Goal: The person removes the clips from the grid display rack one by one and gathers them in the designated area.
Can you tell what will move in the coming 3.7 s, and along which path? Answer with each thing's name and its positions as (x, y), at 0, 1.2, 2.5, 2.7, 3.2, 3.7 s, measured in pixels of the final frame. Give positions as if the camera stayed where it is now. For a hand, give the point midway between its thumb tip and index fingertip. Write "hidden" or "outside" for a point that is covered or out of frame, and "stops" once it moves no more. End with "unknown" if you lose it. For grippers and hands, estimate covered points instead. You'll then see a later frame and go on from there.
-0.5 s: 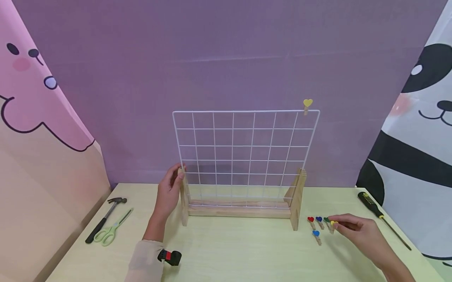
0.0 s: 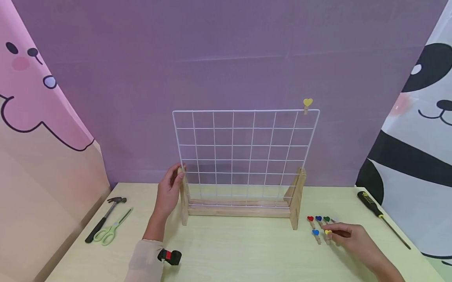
right hand: (330, 229) (328, 230) (346, 152) (345, 141) (342, 115) (328, 101)

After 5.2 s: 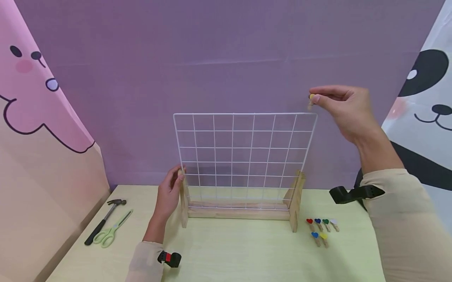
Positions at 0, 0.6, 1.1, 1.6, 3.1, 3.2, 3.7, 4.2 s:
yellow heart wooden clip: (311, 100) (326, 106) (338, 124) (339, 155) (341, 220) (342, 222) (336, 235) (335, 238)
right hand: (316, 98) (332, 104) (343, 122) (344, 153) (344, 212) (344, 215) (337, 226) (337, 233)

